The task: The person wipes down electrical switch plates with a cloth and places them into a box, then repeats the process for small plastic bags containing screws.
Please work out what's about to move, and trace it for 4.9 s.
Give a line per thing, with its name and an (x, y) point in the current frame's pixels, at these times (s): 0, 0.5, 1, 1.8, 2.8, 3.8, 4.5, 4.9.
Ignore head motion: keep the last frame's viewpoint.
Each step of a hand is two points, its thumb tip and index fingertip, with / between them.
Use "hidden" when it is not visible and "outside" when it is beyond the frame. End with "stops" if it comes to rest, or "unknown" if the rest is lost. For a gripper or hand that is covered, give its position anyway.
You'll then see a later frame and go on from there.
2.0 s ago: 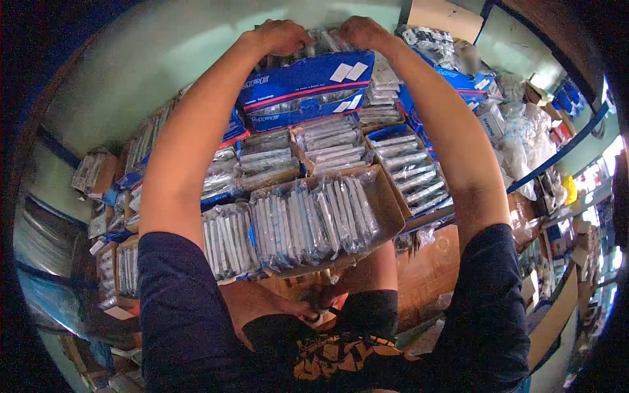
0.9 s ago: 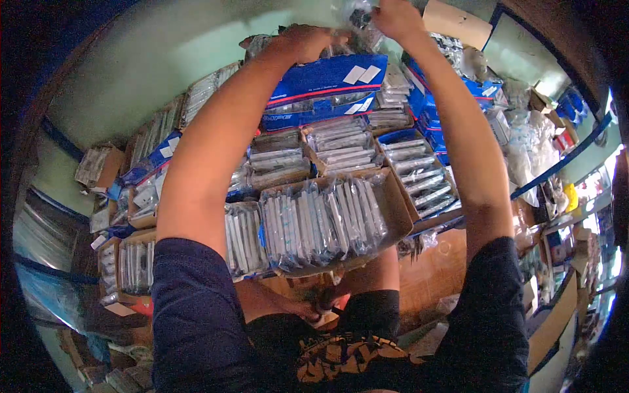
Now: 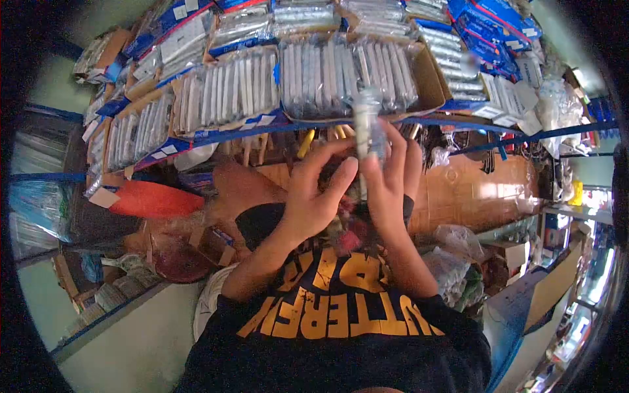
multicolored cloth rag: (344, 222) (356, 158) (375, 147) (320, 149) (311, 166) (363, 135) outside outside
plastic-wrapped white switch plate: (367, 133) (378, 138) (407, 115) (395, 125) (402, 135) (397, 125) outside outside
left hand: (352, 162)/(352, 143) (385, 204)/(376, 159) (409, 225)/(405, 172) (319, 163)/(296, 128) (274, 165)/(291, 147) (335, 151)/(360, 125) outside outside
right hand: (381, 150)/(390, 123) (391, 168)/(370, 147) (411, 159)/(399, 129) (428, 127)/(401, 106) (445, 142)/(392, 111) (423, 135)/(392, 104) unknown

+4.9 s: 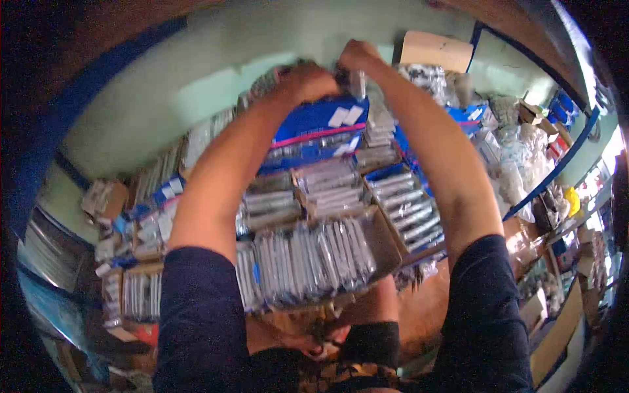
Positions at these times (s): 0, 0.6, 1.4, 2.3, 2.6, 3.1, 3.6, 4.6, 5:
multicolored cloth rag: (272, 80) (271, 79) (268, 83) (276, 75) (279, 79) (254, 119) (304, 369) (274, 350) (269, 351)
plastic-wrapped white switch plate: (354, 81) (329, 87) (331, 85) (333, 82) (338, 85) hidden hidden hidden hidden
left hand: (335, 94)/(333, 86) (317, 92)/(321, 90) (317, 98)/(328, 94) (321, 93)/(335, 94) (327, 99)/(325, 93) (286, 80)/(292, 65) (283, 374)/(290, 361) (264, 348)/(274, 342) (263, 351)/(272, 348)
right hand: (341, 59)/(347, 52) (331, 78)/(335, 74) (337, 85)/(343, 77) (337, 88)/(341, 85) (338, 90)/(343, 82) (411, 166)/(414, 162) (298, 380)/(300, 358) (387, 155)/(395, 140) (386, 131)/(382, 118)

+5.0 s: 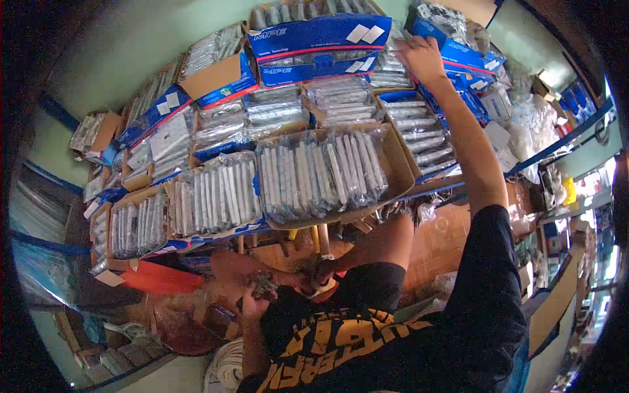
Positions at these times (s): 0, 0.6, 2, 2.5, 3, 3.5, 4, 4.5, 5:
multicolored cloth rag: (262, 285) (265, 284) (308, 282) (330, 279) (342, 274) (267, 251) (308, 292) (308, 269) (359, 304)
plastic-bagged white socket plate: hidden (395, 45) (315, 245) (338, 243) (349, 242) (326, 280) (315, 248) (333, 253) (400, 128)
left hand: (256, 285)/(266, 282) (252, 284)/(263, 276) (296, 266)/(286, 246) (340, 279)/(307, 237) (359, 274)/(334, 228) (245, 241)/(250, 218) (297, 277)/(294, 236) (289, 257)/(291, 223) (355, 299)/(368, 272)
right hand: (403, 56)/(400, 44) (407, 40)/(406, 35) (342, 269)/(349, 253) (371, 256)/(342, 229) (385, 253)/(339, 237) (317, 304)/(317, 254) (324, 281)/(320, 230) (343, 272)/(330, 235) (404, 127)/(405, 113)

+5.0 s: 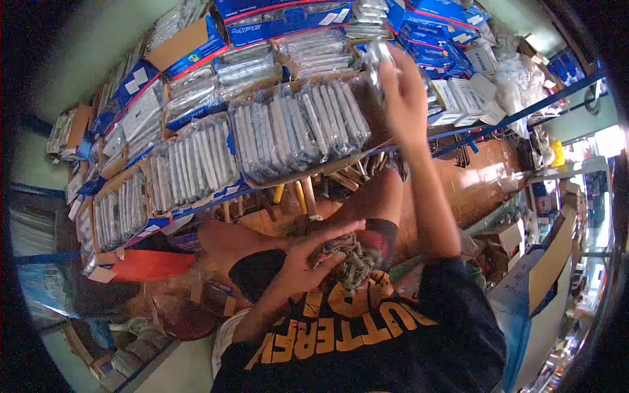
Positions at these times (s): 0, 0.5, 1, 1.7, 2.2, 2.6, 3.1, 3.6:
multicolored cloth rag: (351, 260) (297, 241) (259, 252) (292, 189) (293, 176) (264, 171) (311, 245) (295, 215)
plastic-bagged white socket plate: (379, 71) (397, 66) stops
plastic-bagged white socket plate: hidden hidden (371, 2) (351, 137) (343, 184) (318, 210) (341, 214) (319, 252)
left hand: (347, 256)/(358, 225) (281, 237)/(283, 215) (230, 253)/(233, 236) (292, 208)/(255, 181) (320, 183)/(316, 153) (290, 185)/(296, 160) (338, 240)/(328, 231) (311, 218)/(305, 193)
right hand: (383, 68)/(385, 55) (385, 27)/(392, 24) outside (378, 157)/(381, 148) (356, 205)/(367, 175) (350, 213)/(348, 194) (391, 195)/(366, 172) (333, 262)/(314, 219)

